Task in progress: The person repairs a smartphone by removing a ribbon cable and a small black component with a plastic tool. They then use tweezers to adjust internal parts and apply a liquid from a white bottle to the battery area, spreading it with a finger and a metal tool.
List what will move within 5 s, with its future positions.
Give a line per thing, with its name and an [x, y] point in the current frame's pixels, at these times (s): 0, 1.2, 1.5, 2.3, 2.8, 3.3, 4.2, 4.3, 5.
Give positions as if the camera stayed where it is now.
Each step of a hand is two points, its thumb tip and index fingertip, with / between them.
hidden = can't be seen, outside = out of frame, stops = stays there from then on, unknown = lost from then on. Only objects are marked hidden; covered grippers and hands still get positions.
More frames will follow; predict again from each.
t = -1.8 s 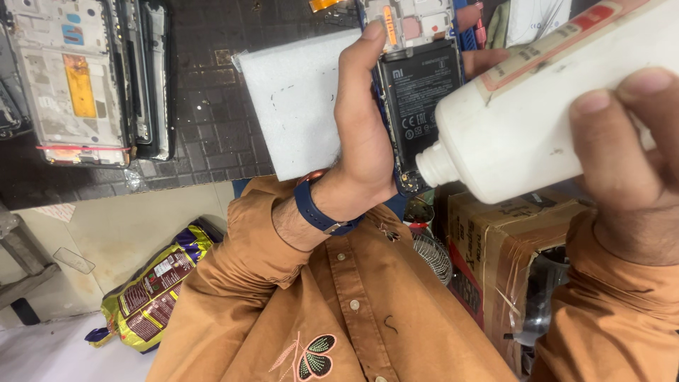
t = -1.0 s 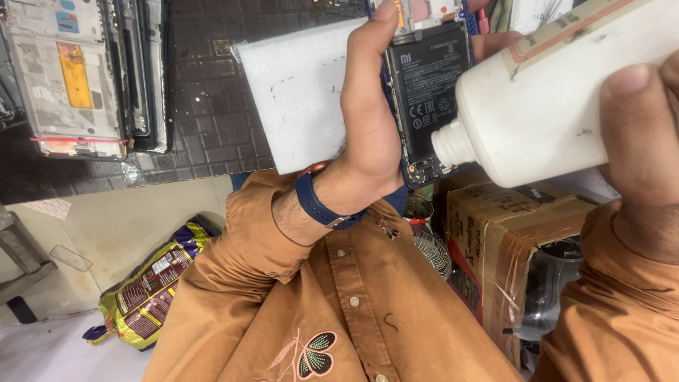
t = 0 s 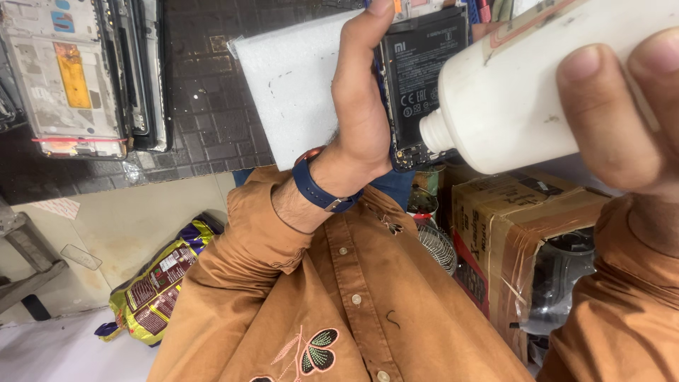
opened blue smartphone: [426, 64] [431, 66] [434, 65] [429, 58] [426, 57] [410, 54] [421, 61] [419, 63] [409, 66]
white plastic bottle: hidden [562, 91] [559, 95] [621, 80] [601, 39] hidden hidden hidden hidden
left hand: [376, 6]/[461, 23] [377, 20]/[445, 34] [379, 19]/[439, 32] outside/[480, 15] [374, 2]/[487, 8] outside/[465, 7] outside/[486, 17] outside/[489, 21] outside/[459, 19]

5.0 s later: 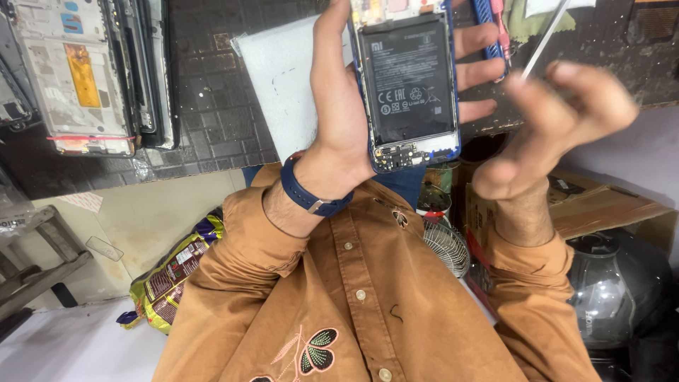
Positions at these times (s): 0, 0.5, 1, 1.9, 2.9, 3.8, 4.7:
opened blue smartphone: [405, 66] [390, 67] [388, 67] [391, 68] [389, 74] [386, 73] [393, 73]
thin metal pry tool: [547, 35] [547, 35] [573, 29] [618, 120] [456, 196] [587, 115] [559, 171]
left hand: outside/[456, 16] [323, 20]/[427, 12] [323, 23]/[418, 17] [318, 23]/[424, 7] [316, 24]/[420, 18] [312, 22]/[411, 30] [325, 24]/[422, 31]
right hand: [500, 168]/[517, 75] [516, 63]/[547, 34] [555, 57]/[585, 35] [632, 161]/[641, 133] [427, 205]/[459, 202] [617, 144]/[605, 139] [529, 186]/[524, 164]

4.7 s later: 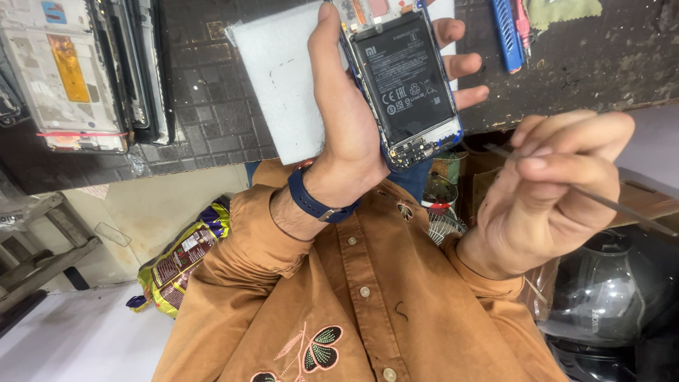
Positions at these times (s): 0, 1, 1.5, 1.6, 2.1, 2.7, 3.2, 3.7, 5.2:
opened blue smartphone: [398, 66] [400, 73] [378, 90] [379, 91] [357, 89] [353, 85] [342, 91] [329, 94] [320, 110]
thin metal pry tool: [586, 193] [478, 213] [426, 231] [426, 235] [457, 239] [499, 237] [446, 250] [474, 258] [419, 223]
left hand: [324, 12]/[429, 19] [328, 16]/[429, 31] [303, 58]/[397, 33] [303, 65]/[395, 36] [287, 64]/[376, 36] [305, 60]/[372, 62] [329, 105]/[354, 43] [362, 106]/[329, 45] [366, 103]/[303, 58]
right hand: [542, 192]/[537, 166] [427, 195]/[464, 200] [408, 204]/[430, 234] [406, 203]/[427, 237] [416, 213]/[454, 222] [444, 206]/[464, 194] [421, 235]/[452, 247] [428, 215]/[462, 217] [401, 187]/[423, 211]

